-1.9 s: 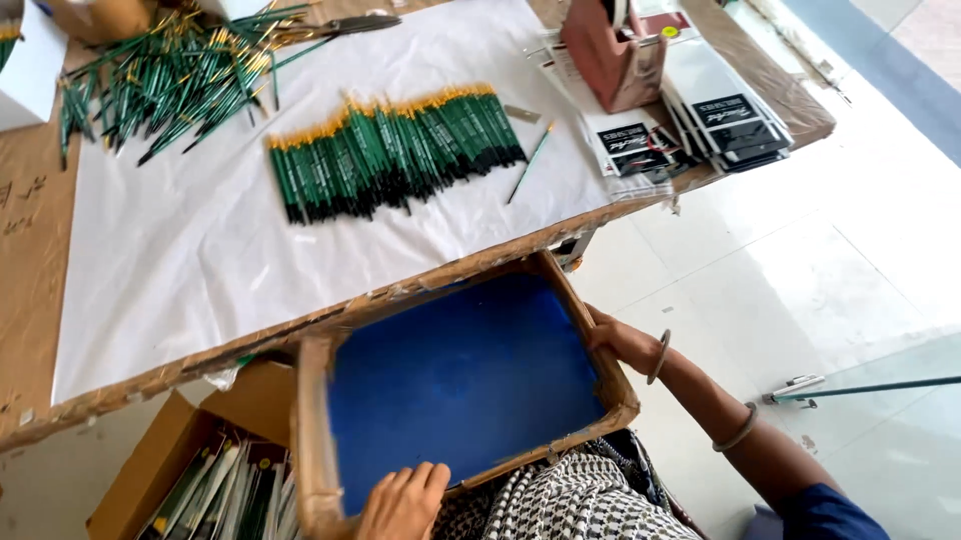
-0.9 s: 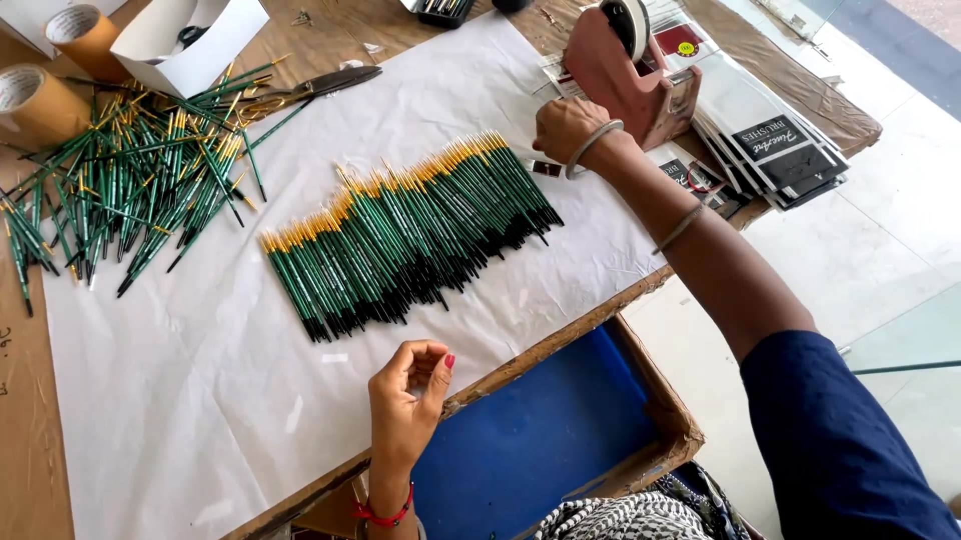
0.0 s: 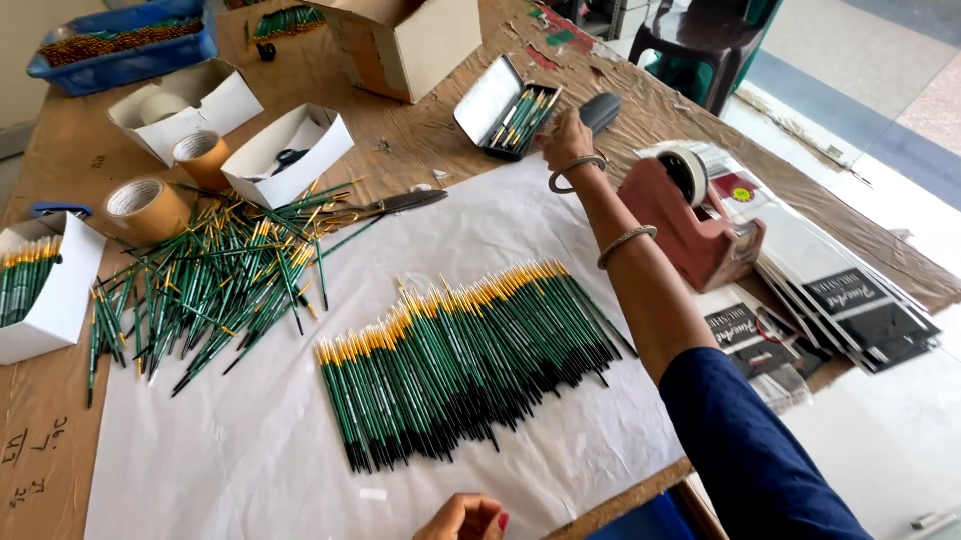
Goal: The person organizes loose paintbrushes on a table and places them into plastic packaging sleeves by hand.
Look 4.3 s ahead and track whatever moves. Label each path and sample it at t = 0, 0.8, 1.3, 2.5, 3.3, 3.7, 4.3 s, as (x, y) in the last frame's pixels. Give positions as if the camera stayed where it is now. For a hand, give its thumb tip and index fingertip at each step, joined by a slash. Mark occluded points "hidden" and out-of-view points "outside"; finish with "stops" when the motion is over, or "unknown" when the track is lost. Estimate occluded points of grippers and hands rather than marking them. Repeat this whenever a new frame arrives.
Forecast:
blue tray with taped cardboard rim: (646, 522) outside outside stops
bunch of green paintbrushes: (578, 318) (561, 325) (683, 405) outside (647, 479) (621, 458) (640, 484)
left hand: (500, 509)/(491, 498) outside outside outside/(676, 479) (629, 458)/(631, 424) (606, 447)/(606, 431) (611, 458)/(609, 433)
right hand: (550, 137)/(561, 126) (532, 307)/(560, 305) (612, 347)/(613, 339) (553, 452)/(537, 464) (564, 453)/(555, 431) (567, 451)/(557, 421) (565, 468)/(559, 444)

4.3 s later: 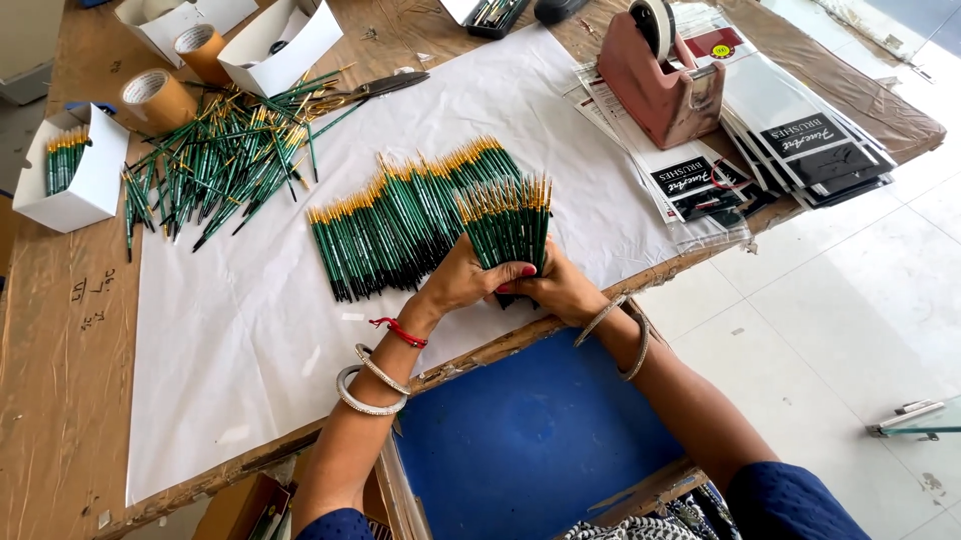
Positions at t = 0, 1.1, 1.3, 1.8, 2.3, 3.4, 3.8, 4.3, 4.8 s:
single green paintbrush: hidden hidden hidden hidden (480, 236) (219, 293) stops
left hand: (530, 269)/(534, 253) (493, 243)/(492, 231) (430, 199)/(429, 195) (405, 176)/(404, 163) (489, 245)/(482, 240) (544, 277)/(540, 253) (530, 269)/(533, 255) (532, 275)/(539, 249) (529, 270)/(533, 259)

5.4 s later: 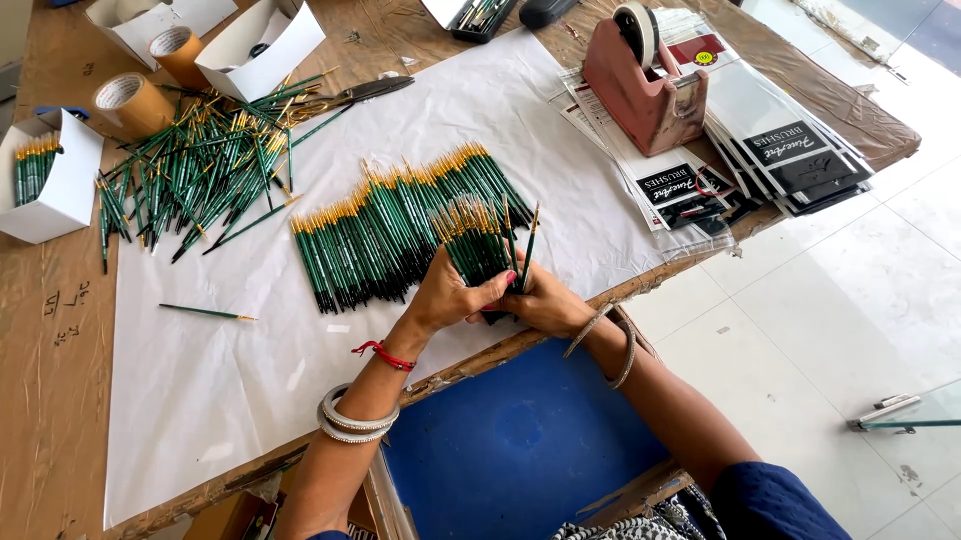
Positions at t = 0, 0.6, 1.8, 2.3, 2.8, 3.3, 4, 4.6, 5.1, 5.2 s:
left hand: (511, 275)/(514, 267) (336, 179)/(351, 159) (444, 232)/(455, 229) (468, 237)/(470, 236) (472, 236)/(473, 231) (475, 238)/(478, 230) (482, 246)/(481, 232) (458, 241)/(456, 230) (462, 233)/(461, 237) (448, 227)/(454, 228)
right hand: (486, 298)/(479, 250) (482, 310)/(474, 311) (476, 294)/(460, 280) (479, 297)/(468, 285) (477, 297)/(468, 286) (479, 299)/(459, 279) (477, 301)/(468, 297) (474, 289)/(467, 277) (474, 288)/(461, 281) (473, 288)/(459, 284)

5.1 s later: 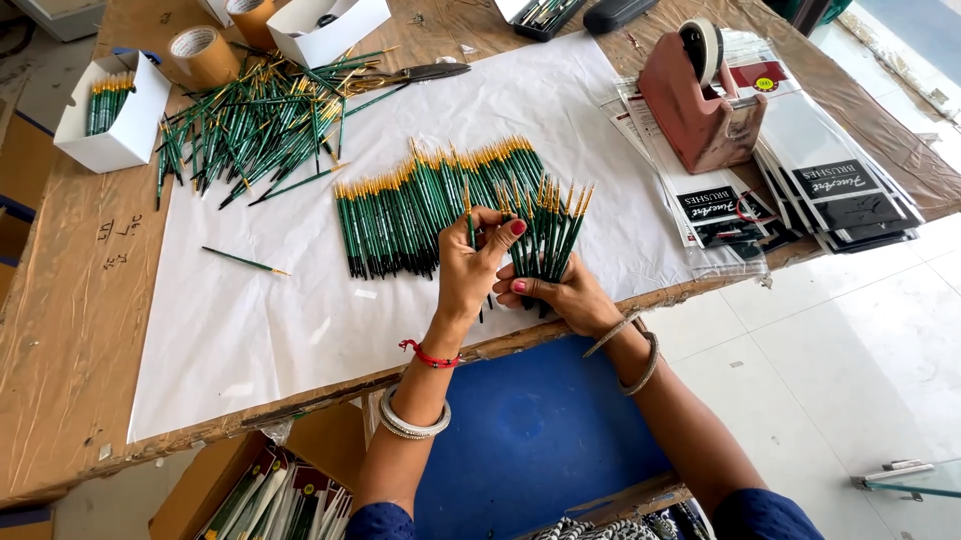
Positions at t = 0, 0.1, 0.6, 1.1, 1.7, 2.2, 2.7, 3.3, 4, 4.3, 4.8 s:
bunch of green paintbrushes: (544, 243) (544, 243) (527, 245) (493, 229) (442, 290) (185, 326) (178, 311) stops
bunch of green paintbrushes: hidden hidden hidden hidden hidden (522, 175) (522, 175) (522, 175) (555, 144) (546, 225) (524, 218)
single green paintbrush: (245, 260) (245, 260) (245, 260) (245, 260) (245, 260) (245, 260) (251, 214) (332, 214) (358, 218) (321, 221) (321, 221)
left hand: (518, 225)/(514, 228) (506, 216)/(509, 218) (511, 213)/(520, 212) (511, 212)/(517, 204) (489, 263)/(486, 264) (252, 323)/(210, 289) (230, 201)/(235, 207) (365, 186)/(340, 189) (381, 186)/(357, 180) (416, 190)/(443, 163) (531, 241)/(540, 236)
right hand: (517, 281)/(504, 272) (515, 281)/(502, 275) (519, 283)/(503, 267) (522, 285)/(503, 266) (522, 285)/(496, 250) (526, 272)/(502, 266) (528, 279)/(508, 273) (545, 147)/(571, 160) (549, 153)/(556, 158) (533, 253)/(526, 255) (513, 263)/(504, 251)

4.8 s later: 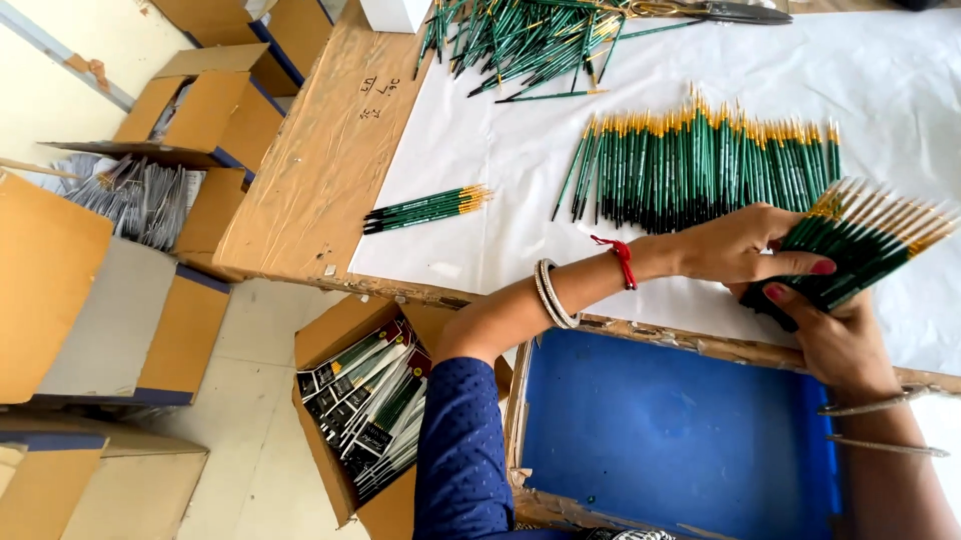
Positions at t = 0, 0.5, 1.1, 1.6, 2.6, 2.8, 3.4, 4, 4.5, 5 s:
bunch of green paintbrushes: (844, 247) (826, 246) (808, 243) (813, 241) (833, 241) (793, 233) (773, 220) (652, 232) (478, 227) (494, 228)
bunch of green paintbrushes: hidden hidden hidden hidden hidden hidden hidden (814, 169) (814, 169) (826, 150)
left hand: (823, 274)/(830, 269) (807, 294)/(817, 279) (762, 190)/(782, 190) (774, 186)/(777, 186) (775, 192)/(789, 184) (790, 221)/(790, 216) (801, 239)/(788, 231) (653, 252)/(622, 271) (503, 253)/(462, 219) (511, 252)/(485, 211)
right hand: (770, 286)/(766, 268) (751, 298)/(744, 281) (739, 292)/(735, 265) (746, 285)/(736, 263) (747, 286)/(731, 260) (748, 285)/(740, 255) (741, 289)/(720, 256) (753, 269)/(727, 245) (835, 217)/(816, 224) (814, 133)/(864, 149)

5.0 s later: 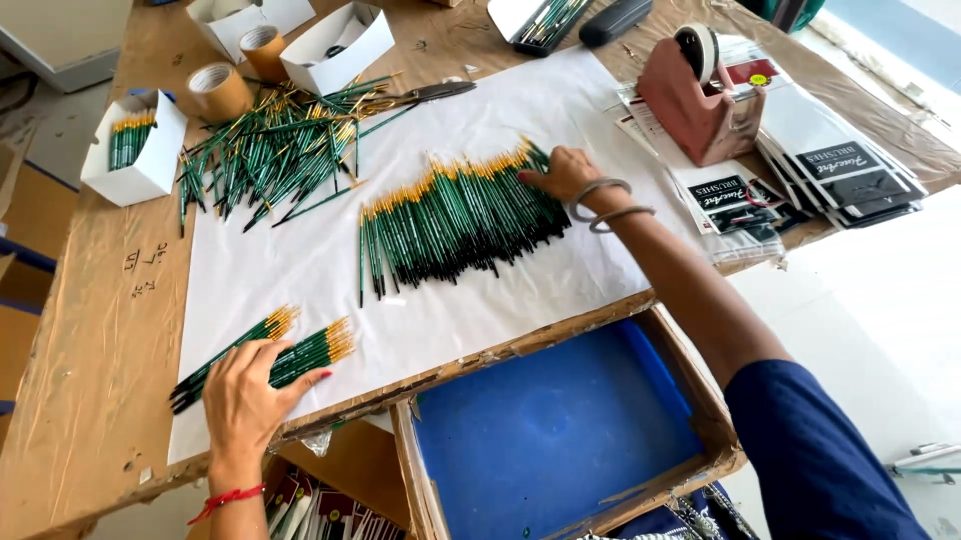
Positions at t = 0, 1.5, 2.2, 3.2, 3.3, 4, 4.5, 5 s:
bunch of green paintbrushes: (300, 357) (254, 390) stops
bunch of green paintbrushes: (541, 180) (521, 260) (517, 262) (534, 260) (565, 235) (535, 245) stops
left hand: (326, 372)/(283, 346) (553, 296)/(543, 279) (484, 256)/(491, 242) (386, 184)/(388, 187) (449, 213)/(446, 212) (447, 192)/(475, 211) (504, 236)/(501, 236) (507, 233)/(507, 229)
right hand: (526, 172)/(563, 170) (516, 307)/(508, 289) (506, 307)/(489, 284) (511, 308)/(499, 305) (530, 280)/(523, 285) (521, 280)/(506, 283) (506, 295)/(493, 285) (508, 295)/(490, 277)

